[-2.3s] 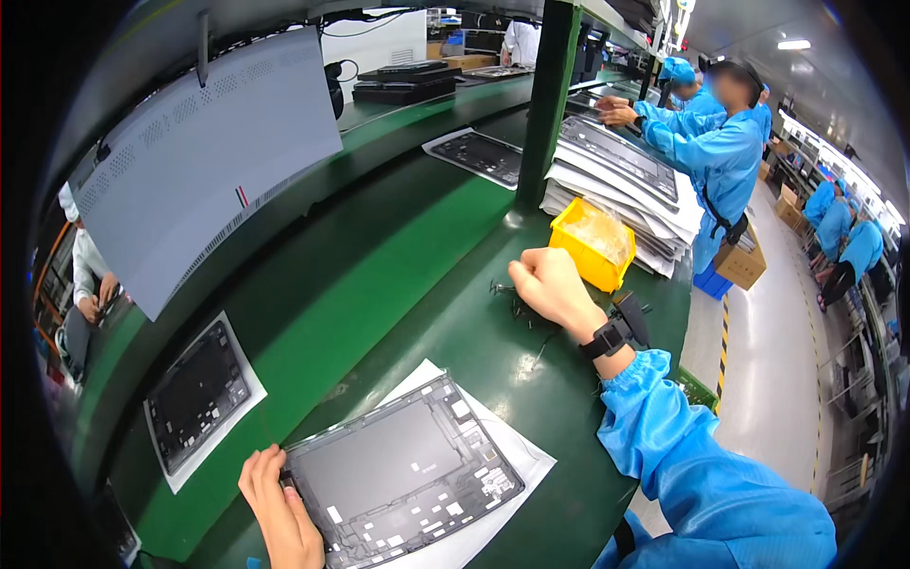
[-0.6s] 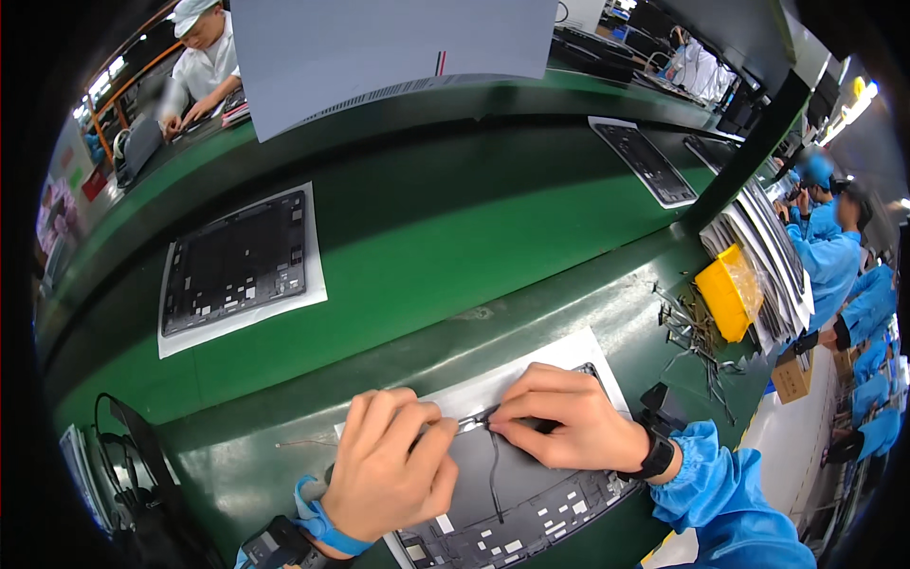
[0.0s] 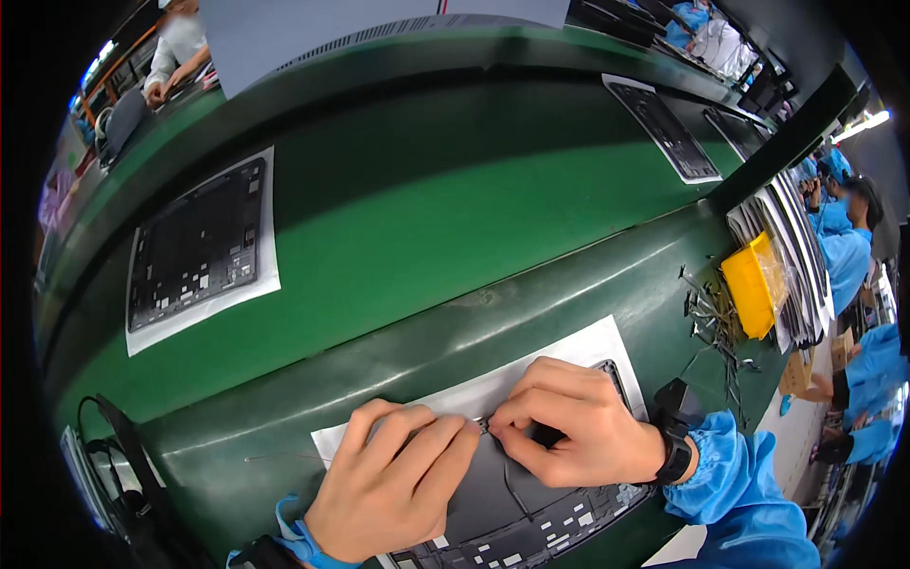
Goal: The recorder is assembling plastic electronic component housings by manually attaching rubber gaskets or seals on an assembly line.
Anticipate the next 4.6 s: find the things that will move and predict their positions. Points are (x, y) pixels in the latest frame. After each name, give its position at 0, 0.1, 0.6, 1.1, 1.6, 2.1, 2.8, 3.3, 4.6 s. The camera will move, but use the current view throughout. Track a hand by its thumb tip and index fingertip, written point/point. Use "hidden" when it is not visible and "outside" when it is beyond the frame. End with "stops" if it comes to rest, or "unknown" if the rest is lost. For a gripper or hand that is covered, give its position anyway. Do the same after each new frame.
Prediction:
thin black flex strip: (506, 472) (502, 472) (503, 462) (505, 454) (511, 447) (517, 438) (523, 433) (522, 432) (509, 420)
left hand: (427, 476)/(462, 432) (433, 475)/(467, 435) (448, 461)/(475, 423) (454, 451)/(482, 415) (458, 443)/(489, 407) (457, 437)/(493, 400) (458, 431)/(493, 398) (484, 390)/(481, 383) (478, 379)/(487, 365)
right hand: (507, 431)/(510, 425) (509, 427)/(514, 425) (521, 412)/(523, 403) (524, 405)/(526, 398) (525, 396)/(524, 390) (526, 389)/(528, 381) (524, 385)/(533, 377) (517, 371)/(526, 369) (517, 366)/(521, 363)

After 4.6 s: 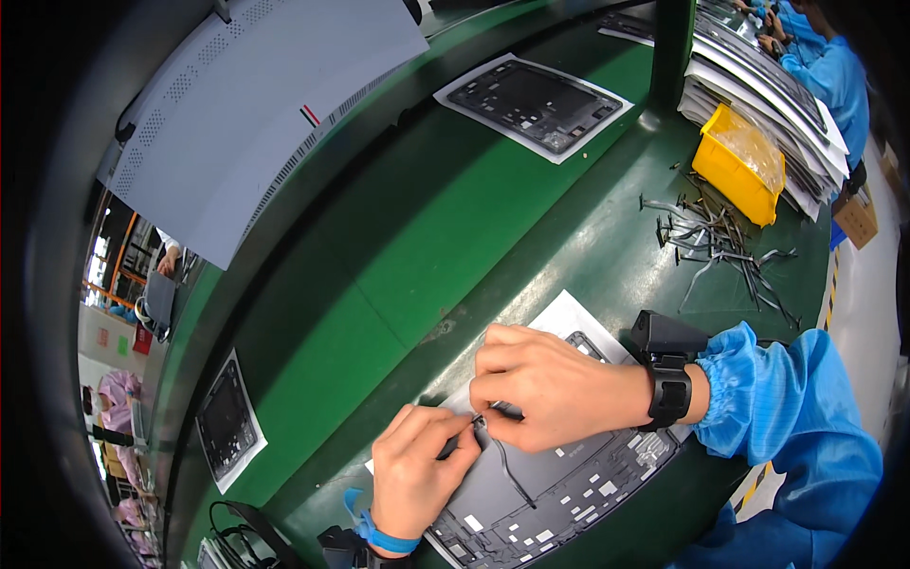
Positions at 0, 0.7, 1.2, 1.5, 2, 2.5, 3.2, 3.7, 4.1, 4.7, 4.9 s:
dark tablet housing on white sheet: (540, 467) (540, 467) (540, 467) (540, 467) (540, 467) (540, 467) (540, 467) (540, 467) (540, 467) (475, 417) (378, 344)
thin black flex strip: (505, 462) (511, 456) (511, 454) (512, 454) (514, 453) (510, 454) (514, 449) (511, 441) (510, 423) (461, 382) (373, 323)
left hand: (467, 433)/(465, 421) (471, 422)/(466, 413) (476, 422)/(467, 418) (475, 421)/(469, 417) (475, 420)/(465, 421) (479, 424)/(467, 421) (480, 421)/(473, 414) (478, 415)/(466, 412) (472, 401)/(466, 394) (413, 357)/(399, 356) (339, 310)/(329, 311)
right hand: (494, 411)/(496, 407) (497, 405)/(503, 402) (499, 404)/(505, 398) (500, 405)/(505, 400) (506, 406)/(512, 401) (506, 404)/(497, 399) (513, 409)/(523, 397) (512, 392)/(505, 388) (510, 372)/(501, 370) (514, 344)/(510, 340) (553, 284)/(550, 277)

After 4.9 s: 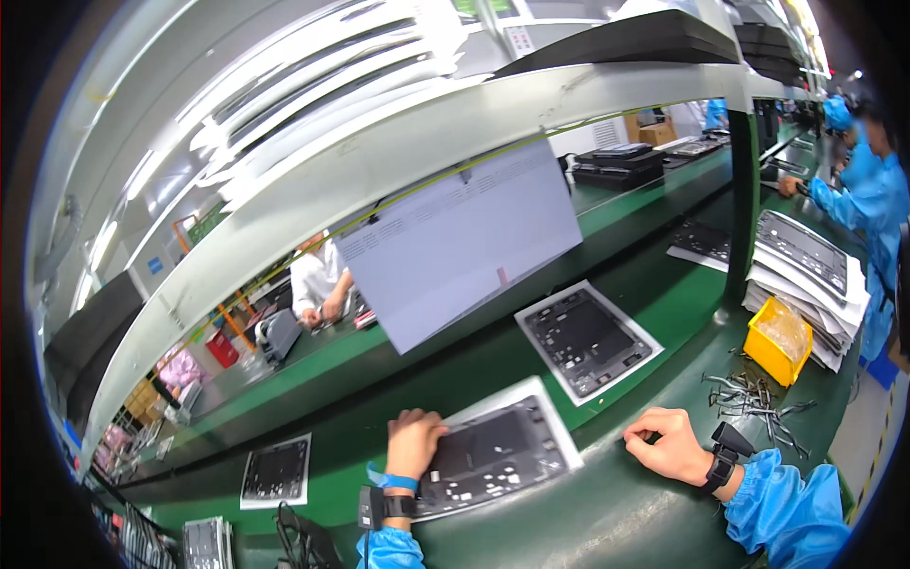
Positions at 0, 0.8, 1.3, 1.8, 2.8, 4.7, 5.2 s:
dark tablet housing on white sheet: (483, 458) (451, 430) stops
dark tablet housing on white sheet: (586, 341) (586, 341) (582, 346) (582, 367) (613, 527) (649, 536) (649, 536)
thin black flex strip: hidden hidden hidden hidden hidden (616, 520) (633, 510)
left hand: (447, 429)/(437, 427) (546, 393)/(532, 399) (554, 382)/(543, 393) (574, 390)/(567, 410) outside (602, 505)/(600, 499) (600, 497)/(606, 488)
right hand: (628, 438)/(627, 433) (613, 428)/(610, 428) (615, 431)/(614, 430) (636, 402)/(628, 408) (666, 456)/(692, 463) (625, 492)/(618, 486) (635, 481)/(637, 478)

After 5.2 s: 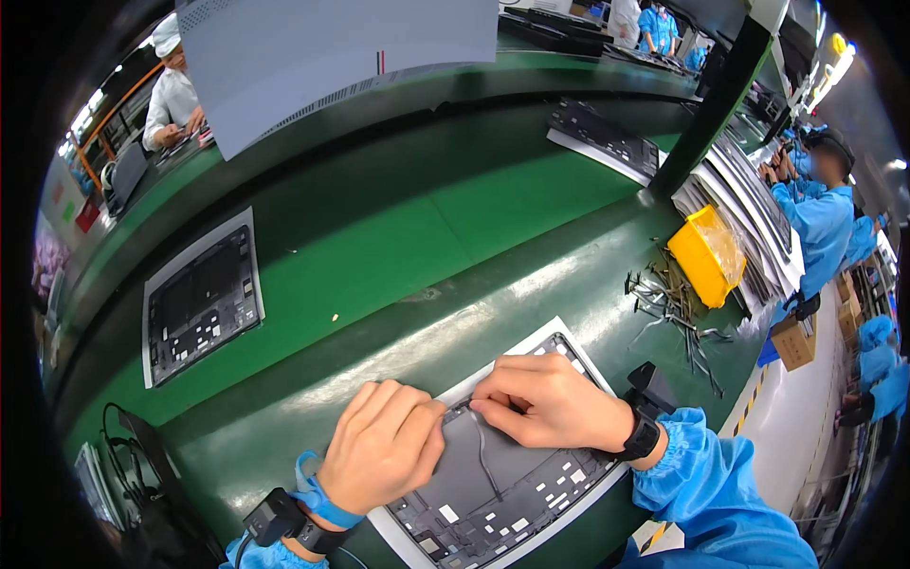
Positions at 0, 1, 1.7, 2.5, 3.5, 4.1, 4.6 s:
thin black flex strip: (482, 452) (491, 445) (493, 441) (496, 438) (502, 437) stops
left hand: (432, 421)/(440, 413) (440, 442)/(464, 414) (439, 426)/(468, 404) (441, 416)/(469, 397) (445, 411)/(475, 392) (448, 408)/(478, 390) (453, 406)/(478, 388)
right hand: (487, 406)/(490, 402) (484, 394)/(495, 385) (495, 386)/(489, 379) (499, 386)/(509, 386) (505, 381)/(510, 379) (509, 379)/(517, 377) (508, 378)/(518, 376)

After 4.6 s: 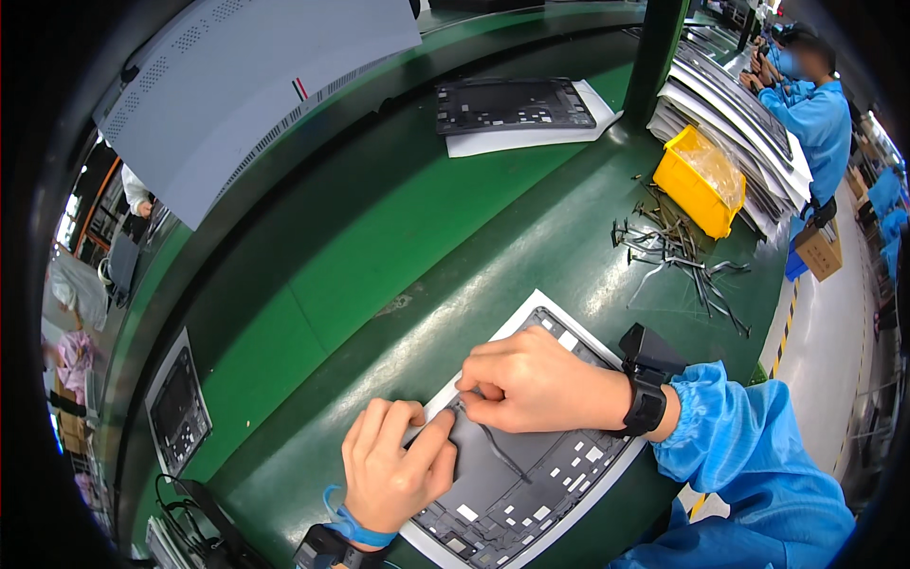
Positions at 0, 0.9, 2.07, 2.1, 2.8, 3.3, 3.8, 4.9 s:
dark tablet housing on white sheet: (520, 452) (520, 452) (523, 452) (525, 452) (494, 415) (282, 277) (229, 319) (229, 319)
dark tablet housing on white sheet: (515, 107) (515, 107) (515, 107) (515, 107) (515, 107) (515, 107) (506, 119) (491, 130)
thin black flex strip: (496, 447) (487, 457) (488, 454) (488, 454) (430, 417) hidden hidden hidden
left hand: (426, 438)/(444, 418) (440, 413)/(433, 411) (433, 421)/(409, 420) (441, 421)/(415, 419) (376, 370)/(377, 371) (238, 267)/(235, 266) (422, 198)/(397, 153) (465, 195)/(460, 192)
right hand: (475, 399)/(486, 394) (474, 399)/(487, 390) (525, 306)/(534, 307) (525, 308)/(533, 308) (535, 276)/(537, 278) (533, 282)/(537, 286) (523, 271)/(528, 272) (528, 258)/(529, 259)

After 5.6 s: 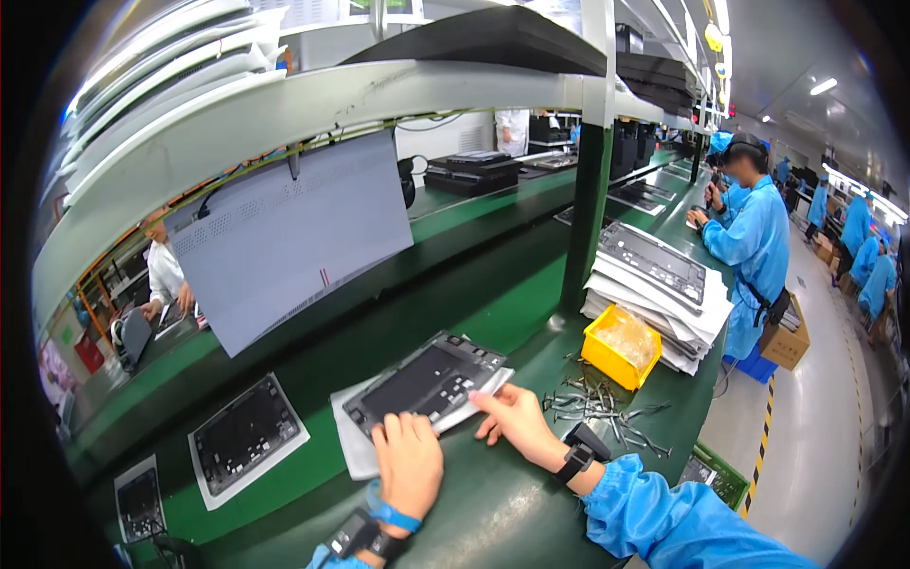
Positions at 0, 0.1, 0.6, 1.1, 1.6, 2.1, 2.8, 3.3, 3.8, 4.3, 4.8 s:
dark tablet housing on white sheet: (425, 387) (421, 420) (420, 480) (483, 531) (494, 529) stops
thin black flex strip: hidden hidden hidden hidden hidden (559, 382) (602, 345) (450, 518) (445, 516) stops
left hand: (421, 440)/(422, 433) (439, 480)/(436, 470) outside/(444, 548) outside (398, 556)/(404, 564) (378, 513)/(375, 526) (400, 516)/(394, 523) (451, 530)/(444, 522) (438, 524)/(438, 521) (445, 522)/(443, 520) (446, 521)/(444, 516)
right hand: (472, 394)/(469, 399) (480, 396)/(478, 393) (482, 415)/(477, 408) (506, 473)/(510, 469) (567, 386)/(557, 376) (568, 382)/(560, 371) (595, 329)/(585, 322) (461, 514)/(450, 506) (469, 518)/(449, 510) (466, 507)/(454, 500) (466, 513)/(452, 503)

